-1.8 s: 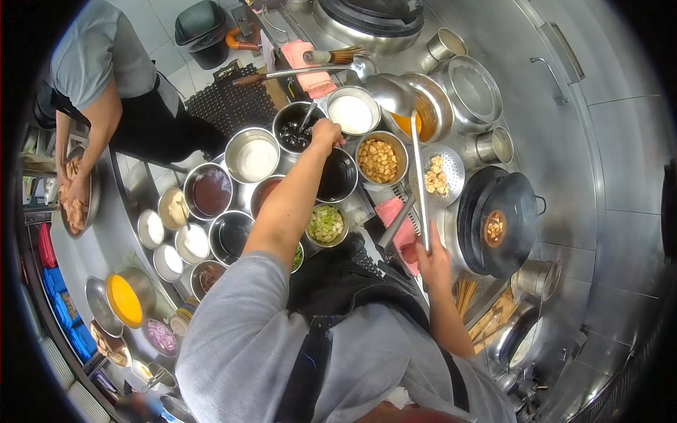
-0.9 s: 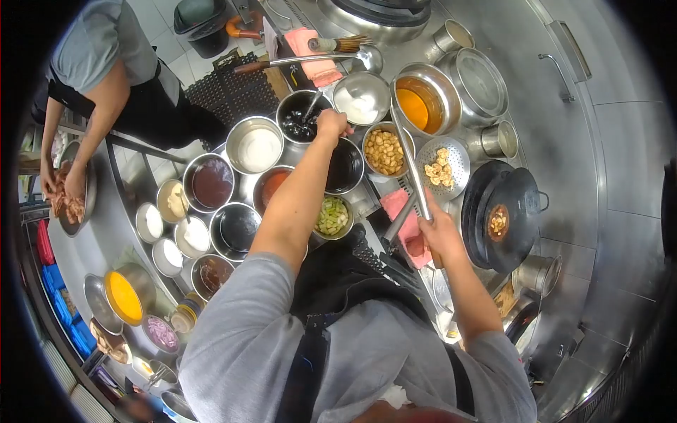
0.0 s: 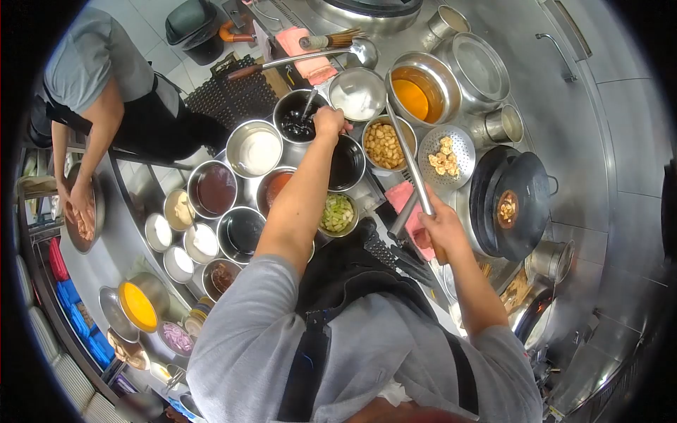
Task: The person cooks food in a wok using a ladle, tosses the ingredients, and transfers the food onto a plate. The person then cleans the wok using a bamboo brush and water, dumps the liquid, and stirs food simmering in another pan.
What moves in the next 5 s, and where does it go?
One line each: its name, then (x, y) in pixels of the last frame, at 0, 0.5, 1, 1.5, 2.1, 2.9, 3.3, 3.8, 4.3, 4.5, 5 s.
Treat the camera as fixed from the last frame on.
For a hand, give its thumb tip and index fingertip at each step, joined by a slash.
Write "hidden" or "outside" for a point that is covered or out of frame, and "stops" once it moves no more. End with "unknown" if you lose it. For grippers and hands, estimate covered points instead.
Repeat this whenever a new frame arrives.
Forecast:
long steel ladle with wooden handle: (405, 150) (400, 156) (401, 151) (399, 154) (399, 154) (417, 165) (511, 237) (525, 256) (521, 254) (527, 253) (521, 254)
left hand: (338, 110)/(342, 115) (340, 111)/(340, 113) (339, 111)/(341, 114) (339, 110)/(342, 115) (326, 182)/(328, 182) (334, 221)/(335, 216) (376, 237)/(375, 230) (457, 295)/(455, 291) (419, 297)/(411, 297) (420, 294)/(423, 287) (430, 311)/(426, 309)
right hand: (420, 214)/(423, 181) (413, 221)/(417, 189) (416, 215)/(423, 184) (412, 214)/(414, 184) (413, 218)/(417, 188) (427, 231)/(424, 200) (499, 292)/(496, 269) (505, 286)/(518, 273) (505, 294)/(516, 282) (509, 289)/(520, 276) (504, 289)/(515, 276)

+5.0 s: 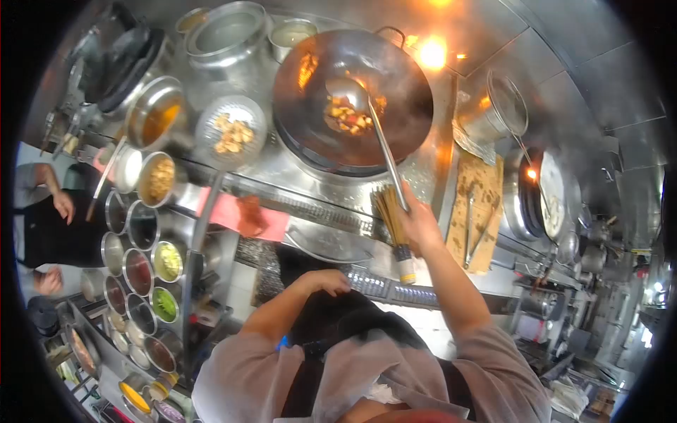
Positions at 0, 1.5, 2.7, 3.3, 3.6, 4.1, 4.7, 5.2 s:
long steel ladle with wooden handle: (383, 143) (392, 131) (429, 205) (423, 135) (369, 136) (427, 184) (429, 199) (423, 236)
black wok: (353, 100) (353, 100) (353, 100) (353, 100) (353, 100) (353, 100) (353, 100) (348, 126)
perforated steel skimmer: (228, 141) (233, 143) (322, 60) (226, 153) (227, 145) (230, 140) stops
reddish-brown cloth: (251, 216) (251, 216) (251, 216) (251, 216) (251, 216) (256, 210) (314, 170) (316, 207)
batch of fried food pieces: (233, 133) (235, 137) (357, 105) (357, 105) (352, 109) (353, 109) (353, 109) (349, 132)
left hand: (347, 289)/(346, 288) (221, 214)/(223, 211) (282, 166)/(272, 145) (212, 227)/(212, 227) (215, 215)/(211, 211) (257, 213)/(246, 197) (313, 151)/(324, 158) (323, 200)/(326, 189)
right hand: (402, 205)/(407, 176) (410, 197)/(409, 168) (455, 271)/(459, 246) (422, 194)/(430, 175) (406, 191)/(405, 165) (429, 259)/(440, 238) (435, 272)/(444, 251) (463, 307)/(466, 280)

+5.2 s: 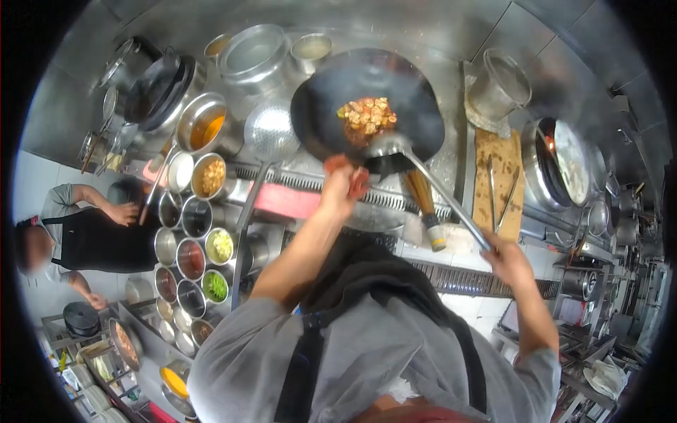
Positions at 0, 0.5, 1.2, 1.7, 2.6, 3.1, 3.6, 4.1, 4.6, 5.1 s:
long steel ladle with wooden handle: (438, 190) (429, 163) (443, 159) (439, 165) (440, 167) (433, 178) (432, 168) (480, 178) (453, 204) (448, 196)
black wok: (367, 114) (365, 125) (377, 110) (373, 104) (372, 96) (370, 112) (370, 118) (371, 124) (372, 96) (372, 96)
reddish-brown cloth: (347, 176) (338, 193) (350, 158) (351, 154) (354, 149) (356, 160) (351, 175) (347, 179) (322, 158) (270, 156)
batch of fried food pieces: (367, 116) (366, 101) (373, 117) (371, 110) (370, 96) (363, 117) (366, 118) (374, 111) (372, 93) (372, 93)
left hand: (352, 170)/(354, 161) (342, 187)/(344, 177) (354, 148)/(359, 147) (353, 144)/(358, 142) (358, 142)/(365, 144) (361, 152)/(365, 152) (352, 163)/(361, 162) (351, 170)/(352, 166) (324, 145)/(327, 148) (276, 156)/(263, 139)
right hand: (483, 252)/(482, 227) (451, 243)/(457, 222) (449, 246)/(457, 226) (447, 244)/(454, 223) (450, 245)/(457, 225) (480, 244)/(479, 219) (463, 247)/(466, 225) (471, 257)/(480, 240) (451, 257)/(459, 241) (420, 256)/(419, 250)

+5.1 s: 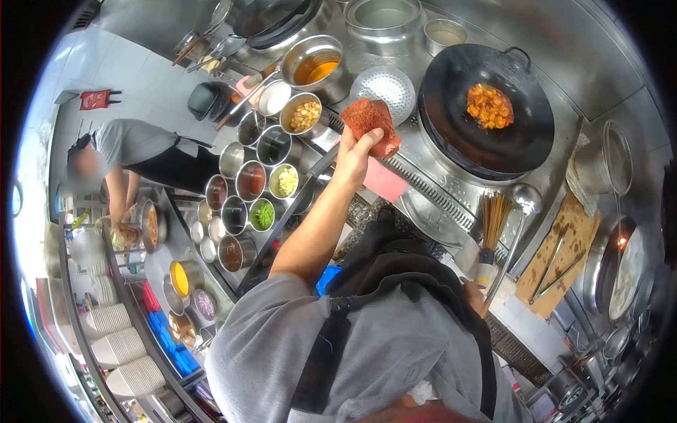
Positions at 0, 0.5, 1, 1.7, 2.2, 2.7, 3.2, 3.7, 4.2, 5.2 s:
long steel ladle with wooden handle: (514, 243) (508, 252) (508, 252) (508, 252) (508, 251) (522, 258) (556, 223) (535, 184) (499, 182) (487, 168)
black wok: (488, 109) (488, 109) (488, 109) (488, 139) (477, 162) (471, 163) (478, 139) (493, 113) (463, 135) (465, 116)
reddish-brown cloth: (371, 126) (455, 106) (475, 159) (538, 257) (518, 289) (488, 276) (481, 214) (457, 185) (406, 171) (377, 137)
batch of fried food pieces: (490, 106) (490, 106) (490, 106) (484, 140) (495, 136) (495, 124) (486, 122) (513, 108) (484, 114) (460, 104)
left hand: (378, 130)/(371, 106) (362, 112)/(390, 120) (419, 147)/(420, 155) (454, 173)/(456, 171) (434, 214)/(437, 206) (428, 213)/(432, 206) (438, 169)/(444, 166) (447, 182)/(450, 159) (419, 179)/(425, 173) (417, 150)/(418, 146)
right hand: (461, 285)/(463, 279) (439, 266)/(443, 263) (445, 279)/(450, 270) (492, 311)/(498, 307) (483, 303)/(488, 303) (488, 315)/(494, 310) (510, 315)/(529, 299) (514, 262)/(531, 243) (509, 258)/(502, 248) (508, 253)/(502, 228)

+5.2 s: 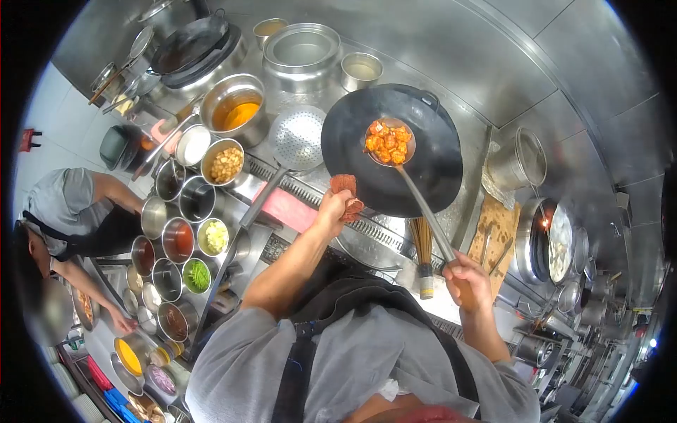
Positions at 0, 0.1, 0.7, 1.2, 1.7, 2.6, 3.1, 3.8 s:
long steel ladle with wooden handle: (417, 196) (421, 196) (430, 199) (360, 188) (304, 258) outside outside outside
black wok: (391, 151) (394, 147) (406, 135) (406, 135) (406, 135) hidden hidden hidden
reddish-brown cloth: (345, 196) (354, 192) (291, 198) (272, 236) (294, 287) hidden hidden hidden
batch of fried food pieces: (388, 142) (393, 139) (417, 143) (311, 137) (242, 311) outside outside outside
left hand: (352, 191)/(352, 187) (359, 191)/(361, 187) (311, 205)/(299, 196) (298, 227)/(269, 212) (296, 348)/(277, 355) outside outside outside
right hand: (460, 266)/(447, 247) (455, 268)/(444, 247) (446, 272)/(444, 250) (418, 268)/(403, 237) (406, 303)/(377, 286) outside outside outside

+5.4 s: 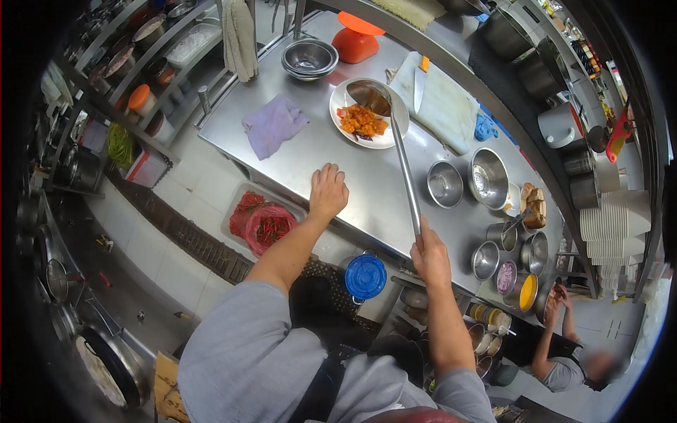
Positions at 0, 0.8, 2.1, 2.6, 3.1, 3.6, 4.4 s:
long steel ladle with wooden handle: (402, 159) (412, 170) (415, 194) (409, 168) (408, 157) (420, 172) (410, 218)
right hand: (418, 243)/(425, 213) (412, 263)/(425, 238) (420, 273)/(419, 247) (432, 266)/(427, 235) (433, 248)/(426, 221) (435, 257)/(432, 228) (426, 309)/(424, 276)

